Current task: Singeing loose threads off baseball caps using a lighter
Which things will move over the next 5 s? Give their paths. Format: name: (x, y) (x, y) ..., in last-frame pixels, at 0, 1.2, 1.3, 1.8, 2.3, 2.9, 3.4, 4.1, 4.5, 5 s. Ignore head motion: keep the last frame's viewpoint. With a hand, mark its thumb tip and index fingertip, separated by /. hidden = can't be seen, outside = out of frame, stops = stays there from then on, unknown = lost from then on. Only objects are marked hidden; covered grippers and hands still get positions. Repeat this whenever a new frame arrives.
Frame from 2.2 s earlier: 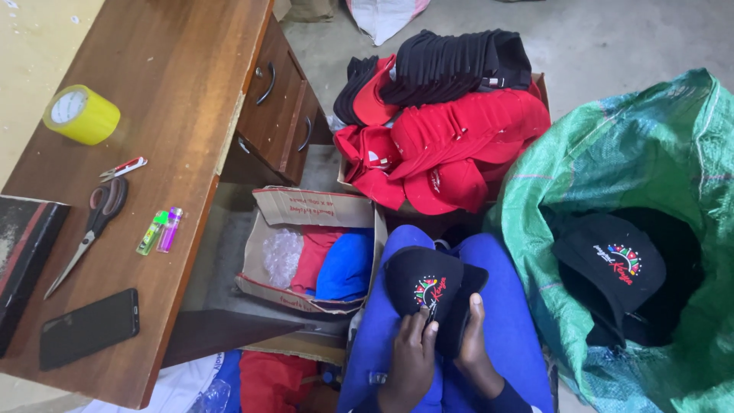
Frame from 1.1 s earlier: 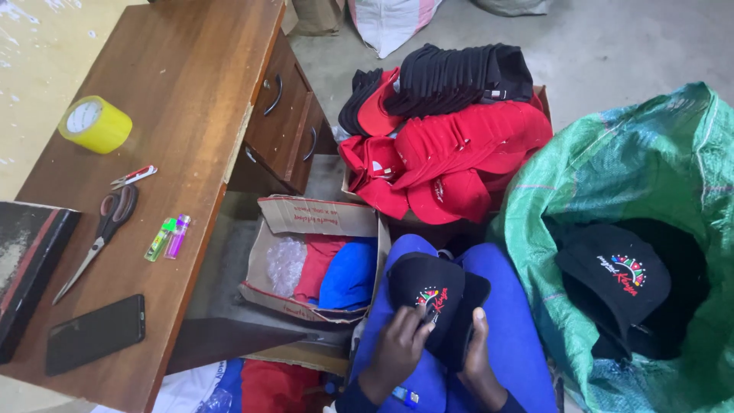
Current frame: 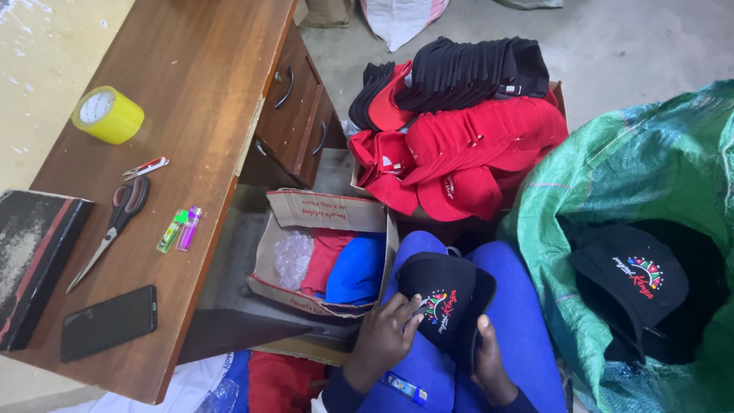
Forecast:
purple thread snips: (417, 311) (428, 313) (426, 309) (422, 311) (433, 307) (428, 307) (429, 309) stops
right hand: (483, 320)/(460, 308) (485, 325)/(462, 313) (483, 327)/(463, 311) (478, 327)/(463, 305) (479, 325)/(466, 301) (480, 322)/(467, 296) stops

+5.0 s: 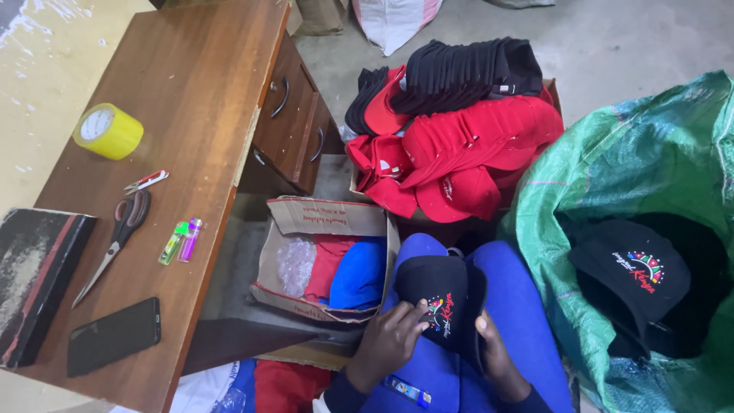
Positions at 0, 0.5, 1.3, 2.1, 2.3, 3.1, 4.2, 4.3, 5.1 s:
black embroidered baseball cap: (440, 302) (437, 302) (443, 303) (456, 290) (456, 289) (472, 288) (476, 289) stops
purple thread snips: (424, 313) (422, 314) (403, 317) (400, 373) (388, 364) stops
blue lighter: (407, 391) (407, 391) (407, 391) (407, 391) (412, 395) (420, 314) (429, 303) stops
left hand: (423, 325)/(425, 304) (420, 323)/(426, 305) (418, 331)/(421, 308) (414, 384)/(416, 369) (408, 404)/(411, 386) (415, 292)/(434, 324) (434, 297)/(430, 299) (433, 296)/(430, 301) (428, 293)/(428, 300)
right hand: (477, 321)/(458, 294) (472, 326)/(454, 300) (484, 323)/(465, 303) (496, 314)/(476, 299) (494, 313)/(476, 297) (468, 361)/(483, 315) (464, 364)/(473, 332) (464, 364)/(476, 324) (484, 357)/(481, 327)

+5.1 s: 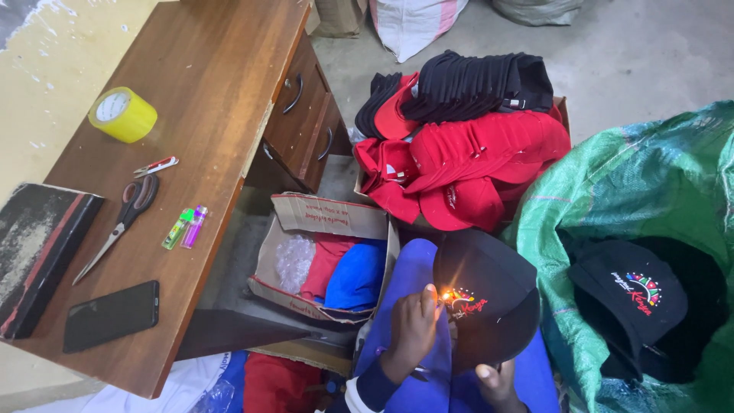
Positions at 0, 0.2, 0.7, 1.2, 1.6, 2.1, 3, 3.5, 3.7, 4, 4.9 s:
black embroidered baseball cap: (484, 296) (485, 297) (487, 297) (484, 294) (485, 295) (484, 297) (485, 298) (484, 300) (473, 299) (460, 298) (497, 292)
blue lighter: (438, 305) (438, 306) (446, 307) (451, 307) (454, 305) (457, 309) (441, 301) (445, 308) (466, 321) (463, 295) (441, 374)
left hand: (432, 297)/(432, 304) (434, 292)/(433, 318) (443, 299)/(438, 325) (449, 303)/(445, 329) (450, 299)/(446, 326) (462, 312)/(455, 293) (436, 292)/(431, 303) (445, 303)/(434, 291) (478, 326)/(475, 342) (475, 287)/(486, 310) unknown
right hand: (482, 366)/(481, 336) (496, 364)/(492, 323) (498, 361)/(491, 320) (486, 362)/(484, 334) (466, 369)/(483, 326) (453, 372)/(460, 350) (494, 375)/(491, 337) (505, 360)/(500, 346) (491, 368)/(471, 341) (472, 370)/(473, 327) (546, 337)/(529, 306)

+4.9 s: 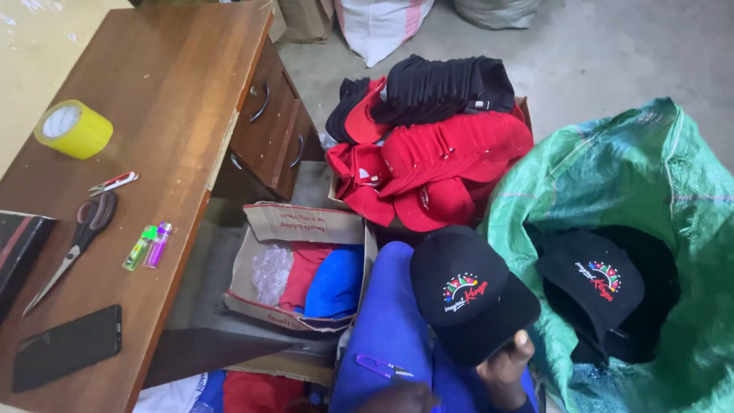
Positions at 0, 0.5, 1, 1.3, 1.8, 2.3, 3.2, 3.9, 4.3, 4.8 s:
black embroidered baseball cap: (470, 294) (460, 297) (451, 301) (445, 305) stops
purple thread snips: (382, 367) (386, 375) (340, 340) (341, 337) (370, 329) (376, 327) (377, 323) (375, 324) (376, 324) (381, 324)
blue lighter: (396, 382) outside stops
right hand: (518, 335)/(501, 306) (504, 338)/(488, 310) (491, 332)/(471, 310) (476, 340)/(457, 316) (480, 337)/(462, 312) (481, 338)/(462, 314) (483, 334)/(464, 311) stops

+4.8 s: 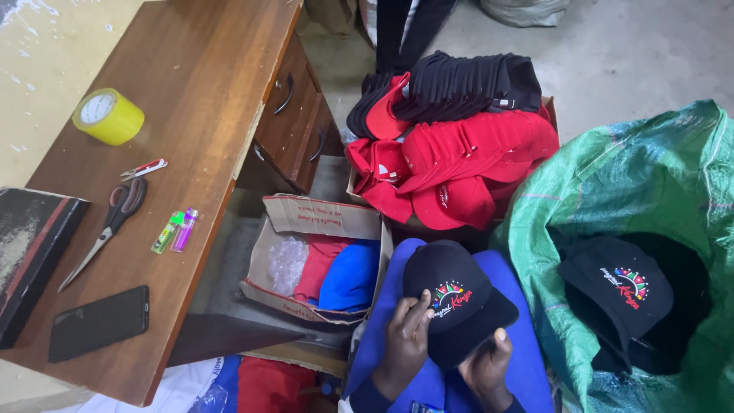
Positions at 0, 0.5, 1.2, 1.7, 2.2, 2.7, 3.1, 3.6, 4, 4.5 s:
black embroidered baseball cap: (458, 299) (459, 301) (540, 237) (630, 288) stops
purple thread snips: (429, 311) (429, 312) (368, 340) hidden hidden hidden hidden (429, 173) (444, 156) (437, 224)
blue lighter: (425, 408) (425, 408) (425, 408) (230, 304) (166, 270) (172, 276) stops
red embroidered baseball cap: (430, 155) (430, 155) (430, 155) (430, 155) (430, 155) (430, 155) (430, 155) (470, 126) (491, 98) (466, 273)
small stack of red caps: (459, 148) (459, 148) (459, 148) (459, 148) (459, 148) (459, 148) (459, 148) (490, 126) (509, 102) (465, 233)
left hand: (430, 313)/(430, 293) (431, 316)/(431, 295) (388, 338)/(386, 326) (418, 390)/(417, 378) (181, 288)/(168, 284) (378, 225)/(370, 212) (436, 194)/(429, 179) (428, 181)/(424, 175) (435, 155)/(433, 156) (424, 308)/(425, 307)
right hand: (498, 331)/(477, 306) (500, 332)/(481, 308) (588, 295)/(567, 271) (571, 317)/(541, 301) (508, 296)/(497, 293) (490, 292)/(481, 291) (487, 303)/(478, 301) (488, 295)/(477, 293) (493, 293)/(482, 292) (498, 279)/(480, 277)

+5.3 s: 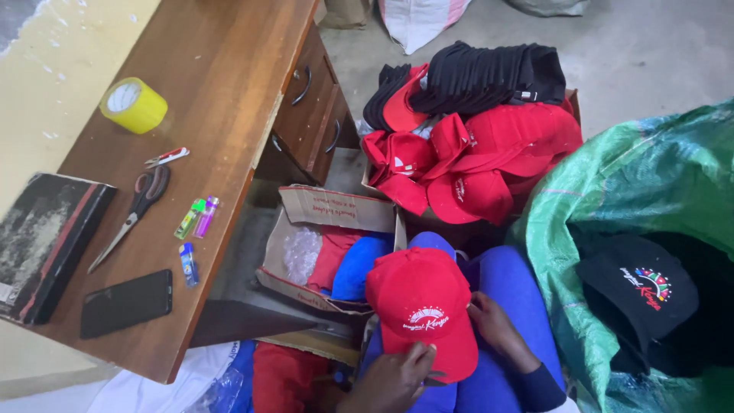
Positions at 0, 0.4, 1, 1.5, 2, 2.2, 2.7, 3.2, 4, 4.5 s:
purple thread snips: (432, 377) (432, 369) (426, 363) (461, 387) (420, 315) (421, 316) (421, 313) (421, 311) (414, 317) (414, 317)
red embroidered baseball cap: (423, 310) (423, 304) (424, 303) (454, 298) (446, 307) stops
small stack of red caps: (415, 264) (387, 283) (384, 296) (374, 287) stops
left hand: (423, 385)/(433, 350) (425, 371)/(429, 339) (424, 363)/(427, 333) (467, 384)/(468, 344) (420, 333)/(414, 297) (419, 332)/(413, 299) (419, 330)/(412, 298) (421, 328)/(413, 295) (410, 326)/(410, 295) (404, 330)/(410, 295)
right hand: (467, 307)/(462, 304) (473, 310)/(468, 310) (496, 314)/(482, 324) (502, 350)/(475, 331) (483, 344)/(464, 315) (484, 343)/(463, 317) (476, 350)/(464, 313) stops

